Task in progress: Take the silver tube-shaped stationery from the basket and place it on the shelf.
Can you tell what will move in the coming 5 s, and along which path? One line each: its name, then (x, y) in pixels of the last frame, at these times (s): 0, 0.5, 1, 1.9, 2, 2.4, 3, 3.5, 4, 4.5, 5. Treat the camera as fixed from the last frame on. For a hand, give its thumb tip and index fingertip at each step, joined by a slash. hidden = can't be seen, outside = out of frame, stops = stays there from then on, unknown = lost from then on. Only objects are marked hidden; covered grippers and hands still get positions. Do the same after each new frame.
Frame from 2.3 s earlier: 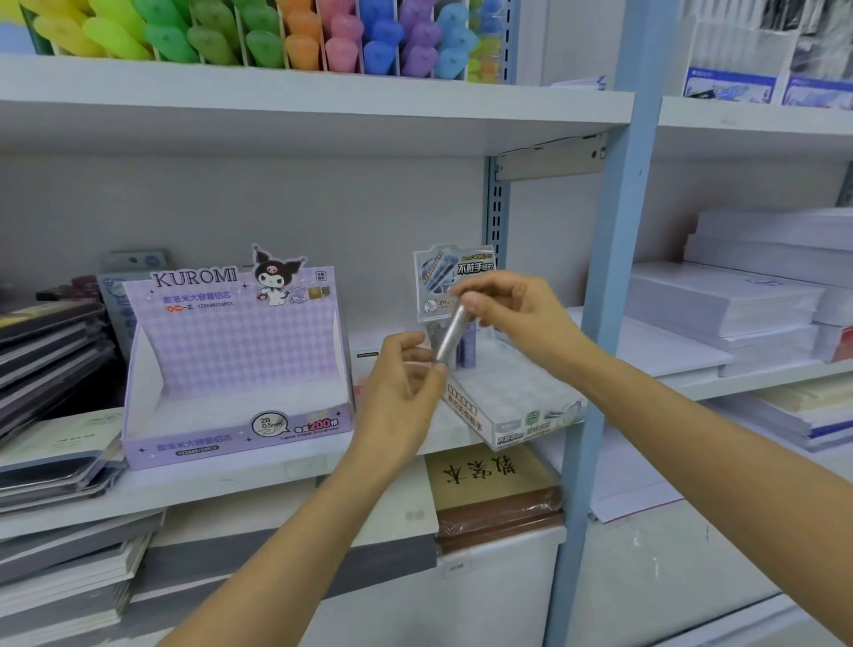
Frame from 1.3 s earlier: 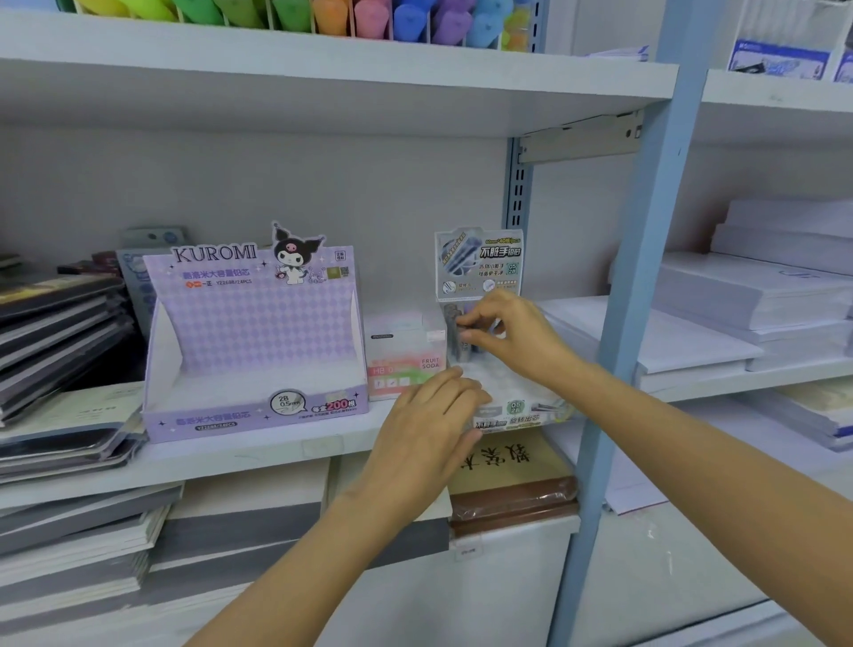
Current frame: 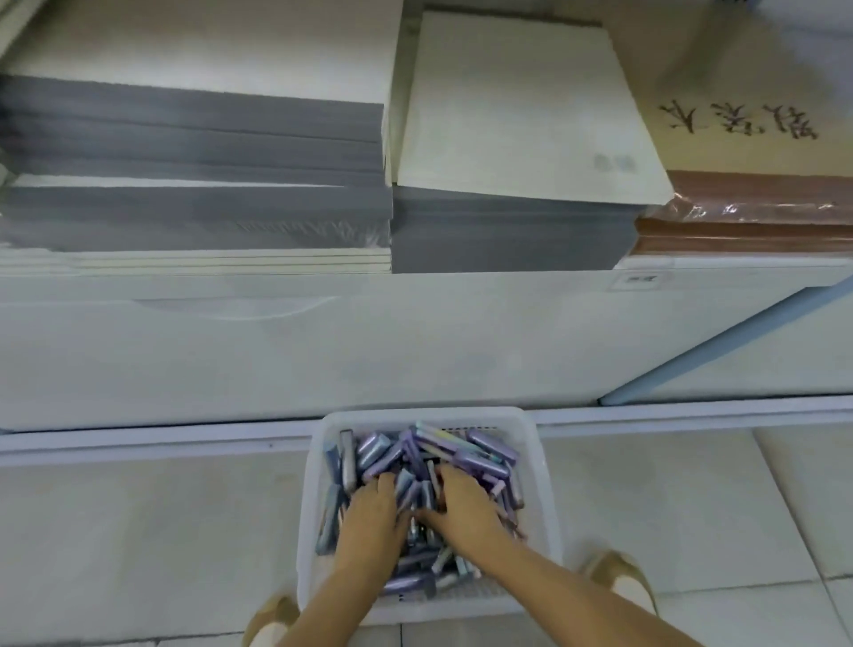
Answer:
metallic blue tube: hidden hidden hidden hidden hidden (374, 455) (376, 427) (365, 348) hidden hidden outside
metallic blue tube: hidden hidden (382, 529) (310, 523) (294, 522) (287, 522) (292, 490) (269, 383) hidden hidden hidden
metallic blue tube: hidden (359, 496) (360, 524) (293, 516) (274, 517) (269, 519) (272, 492) (226, 366) hidden hidden hidden
left hand: (411, 491)/(400, 477) (370, 500)/(377, 503) (395, 529)/(392, 539) (333, 500)/(330, 507) (314, 495)/(311, 500) (306, 496)/(305, 504) (312, 464)/(317, 467) (319, 324)/(326, 336) unknown
right hand: (410, 507)/(419, 477) (419, 490)/(428, 459) (388, 492)/(382, 486) (332, 520)/(328, 496) (343, 492)/(337, 470) (365, 467)/(370, 435) (387, 417)/(390, 423) (356, 407)/(347, 349) unknown

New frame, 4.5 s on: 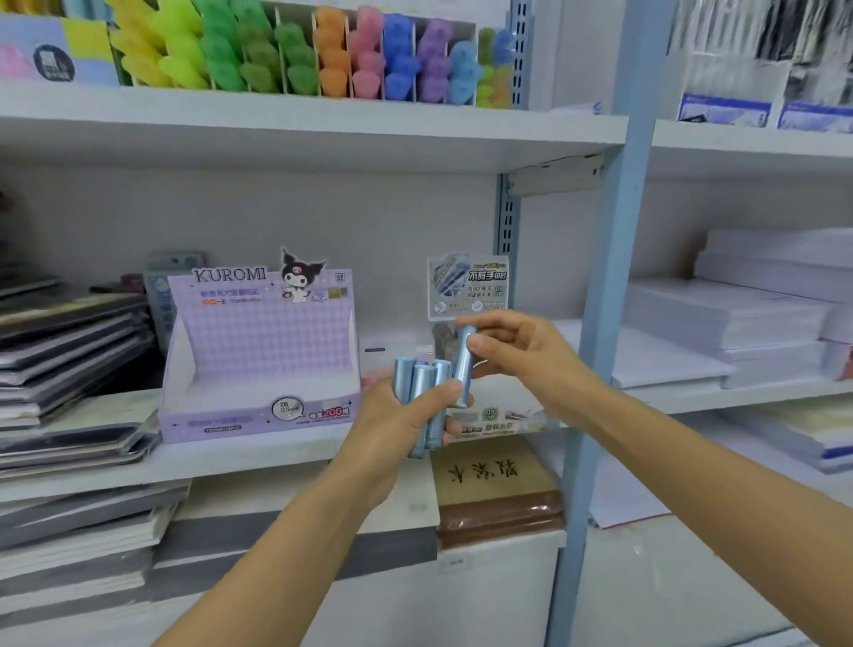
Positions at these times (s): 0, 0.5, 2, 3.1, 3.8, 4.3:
metallic blue tube: (464, 365) (484, 337) hidden (478, 336) (478, 336) hidden
metallic blue tube: (439, 402) (427, 357) (447, 336) (488, 341) stops
metallic purple tube: hidden hidden hidden (439, 361) (439, 365) (441, 341)
metallic blue tube: (420, 407) (408, 366) (399, 361) (423, 379) (419, 384) (395, 379)
metallic blue tube: (403, 392) (392, 351) (380, 348) (405, 353) (408, 359) (379, 355)
left hand: (459, 378)/(453, 372) (441, 334)/(441, 346) (432, 332)/(426, 331) (443, 351)/(455, 353) (448, 348)/(458, 347) (435, 349)/(439, 358)
right hand: (469, 340)/(457, 323) (489, 321)/(482, 308) (467, 355)/(467, 337) (488, 334)/(488, 319) (474, 309)/(465, 296) (466, 317)/(464, 313)

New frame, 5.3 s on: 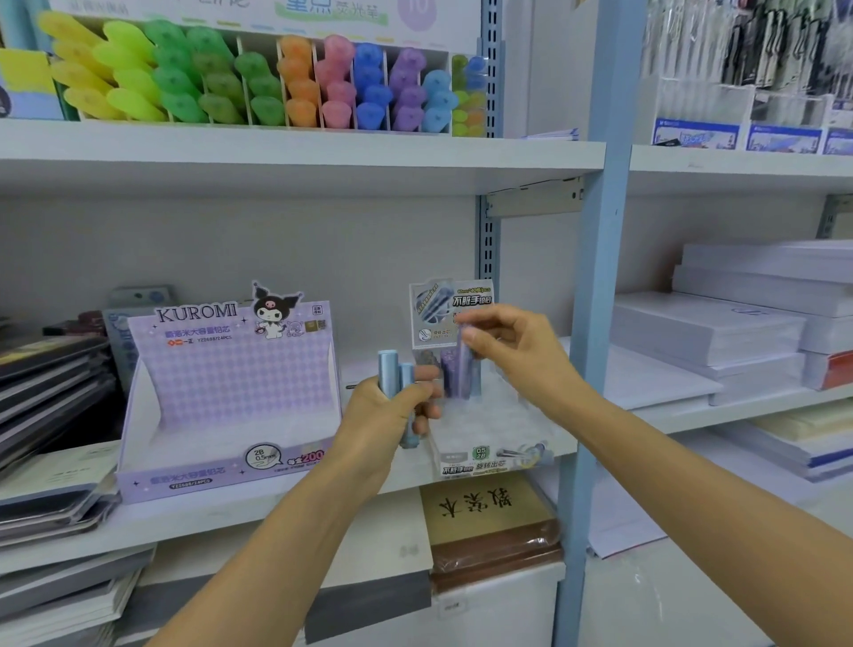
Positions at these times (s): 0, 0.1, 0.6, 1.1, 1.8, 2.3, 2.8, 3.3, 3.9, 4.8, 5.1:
metallic purple tube: (464, 362) (475, 357) (459, 379) hidden hidden (455, 382) stops
metallic blue tube: (408, 404) (408, 407) (404, 401) (415, 405) (425, 376) (477, 356) (483, 376) stops
metallic blue tube: (389, 383) (389, 385) (382, 398) (389, 401) (369, 388) (409, 384) (419, 399) (428, 398) (435, 367) (489, 380) (487, 384)
left hand: (429, 386)/(437, 377) (422, 401)/(438, 381) (418, 386)/(426, 378) (426, 391)/(436, 400) (418, 372)/(418, 372) (434, 368)/(433, 385) (426, 382)/(440, 381) (438, 392)/(443, 386) (440, 379)/(441, 365) (476, 475)/(482, 440) (469, 474)/(479, 440)
right hand: (463, 333)/(455, 320) (483, 326)/(477, 314) (464, 362)/(455, 352) (438, 357)/(424, 340) (444, 388)/(443, 390) (480, 329)/(474, 315) (492, 358)/(478, 346) (481, 377)/(471, 362) (467, 373)/(464, 358) (490, 369)/(487, 352) (489, 373)/(483, 356)

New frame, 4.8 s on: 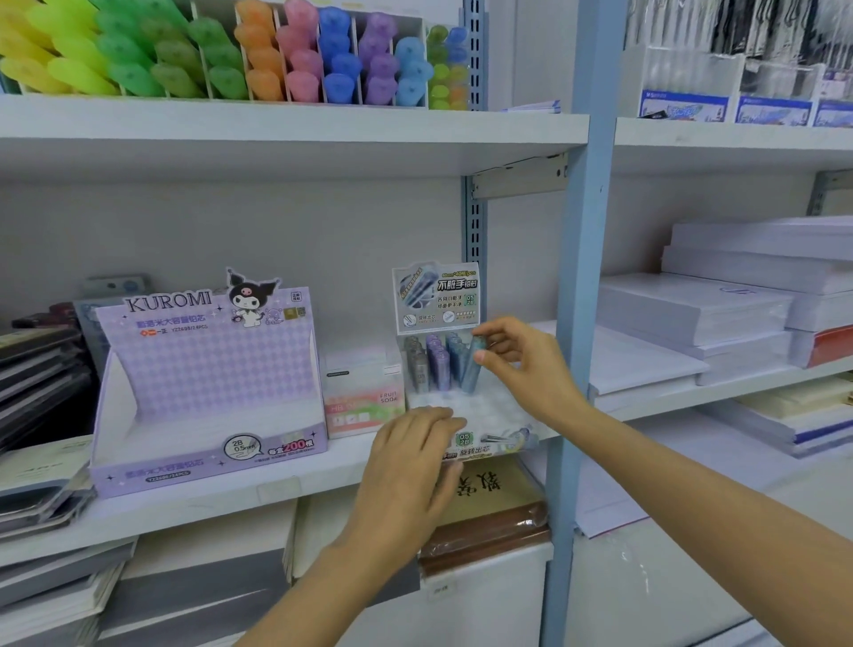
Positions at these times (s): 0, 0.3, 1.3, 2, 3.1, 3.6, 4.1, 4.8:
metallic blue tube: (473, 364) (472, 368) (454, 369) stops
silver tube: hidden hidden hidden hidden hidden outside outside (335, 598)
metallic blue tube: hidden hidden hidden hidden hidden outside outside (298, 560)
metallic blue tube: hidden hidden hidden hidden hidden outside outside (268, 553)
metallic purple tube: hidden hidden hidden outside outside outside outside (268, 581)
left hand: (460, 460)/(466, 425) (454, 459)/(463, 425) (384, 538)/(386, 482) outside outside outside outside (322, 557)/(311, 583)
right hand: (475, 353)/(471, 336) (473, 357)/(468, 340) (432, 421)/(421, 396) outside outside outside outside (342, 597)/(346, 576)

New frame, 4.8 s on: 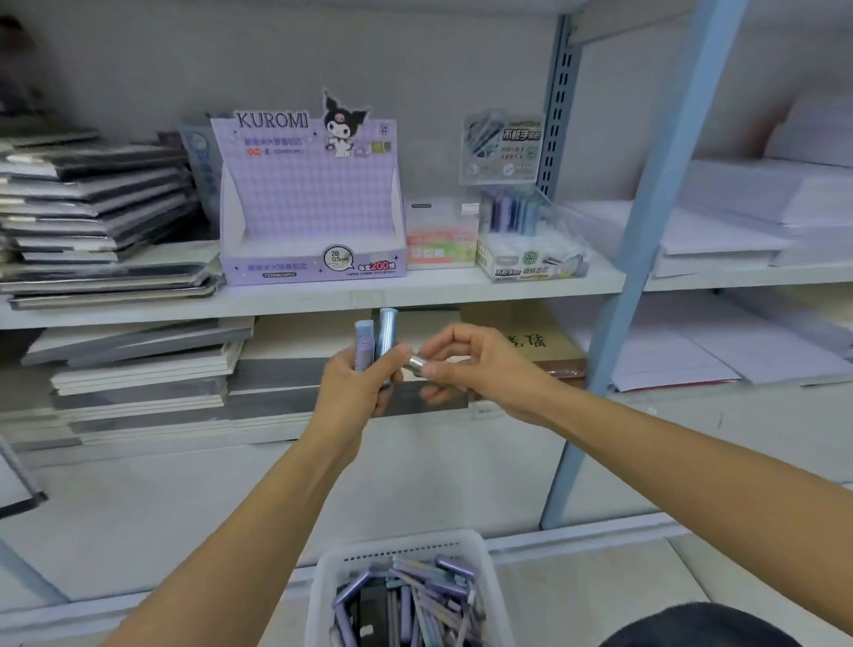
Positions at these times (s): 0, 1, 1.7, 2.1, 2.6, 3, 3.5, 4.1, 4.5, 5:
silver tube: (418, 365) (492, 206) stops
metallic blue tube: (386, 343) (431, 207) (449, 212) (480, 196) (499, 228) (548, 195) (537, 221) hidden hidden hidden
metallic blue tube: (364, 334) (408, 206) (426, 209) (429, 200) (465, 198) (466, 211) (480, 226) (497, 228) (506, 198) (531, 235)
metallic purple tube: (364, 354) (415, 220) (428, 226) (429, 219) (459, 218) (457, 223) (461, 233) (474, 232) (456, 211) (493, 216)
left hand: (405, 344)/(396, 361) (446, 209)/(438, 206) (463, 218)/(459, 216) (473, 216)/(466, 208) (498, 209)/(496, 213) (486, 213)/(484, 222) (493, 222)/(496, 219) (509, 222)/(502, 222) (500, 202)/(495, 194) (532, 211)/(527, 208)
right hand: (421, 370)/(424, 359) (494, 206)/(494, 186) (491, 180)/(485, 164) (509, 173)/(501, 166) (504, 196)/(492, 177) (561, 165)/(558, 155) (540, 202)/(536, 193) (522, 190)/(510, 180) (542, 194)/(539, 194) (527, 194)/(512, 190)

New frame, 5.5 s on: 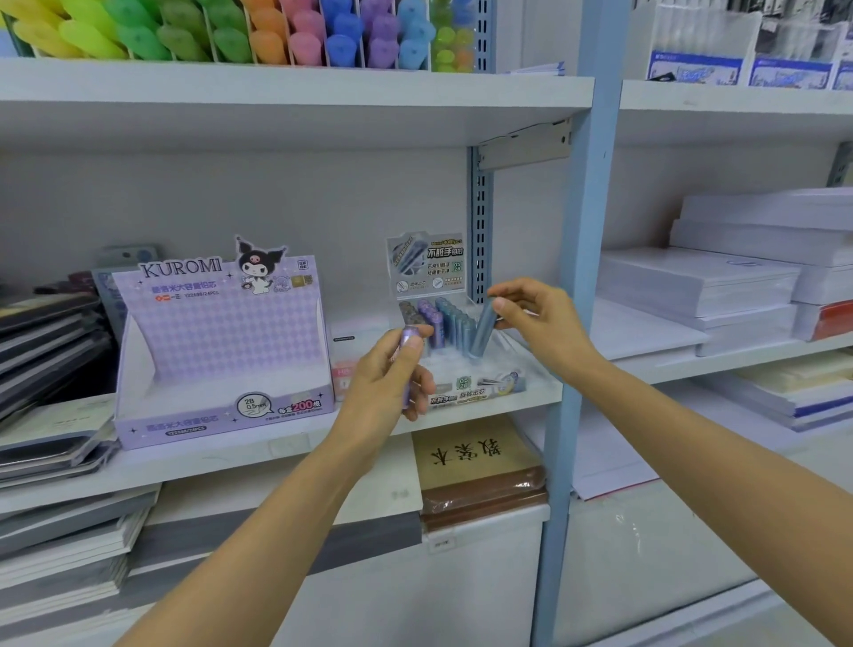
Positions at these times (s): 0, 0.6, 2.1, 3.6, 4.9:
metallic blue tube: (485, 328) (477, 342) (475, 345) hidden hidden
metallic purple tube: (407, 358) (419, 362) (441, 332) hidden hidden
left hand: (417, 333)/(436, 331) (427, 359)/(428, 352) (444, 428)/(453, 370) outside outside
right hand: (497, 303)/(487, 295) (477, 330)/(473, 328) (443, 321)/(439, 305) outside outside

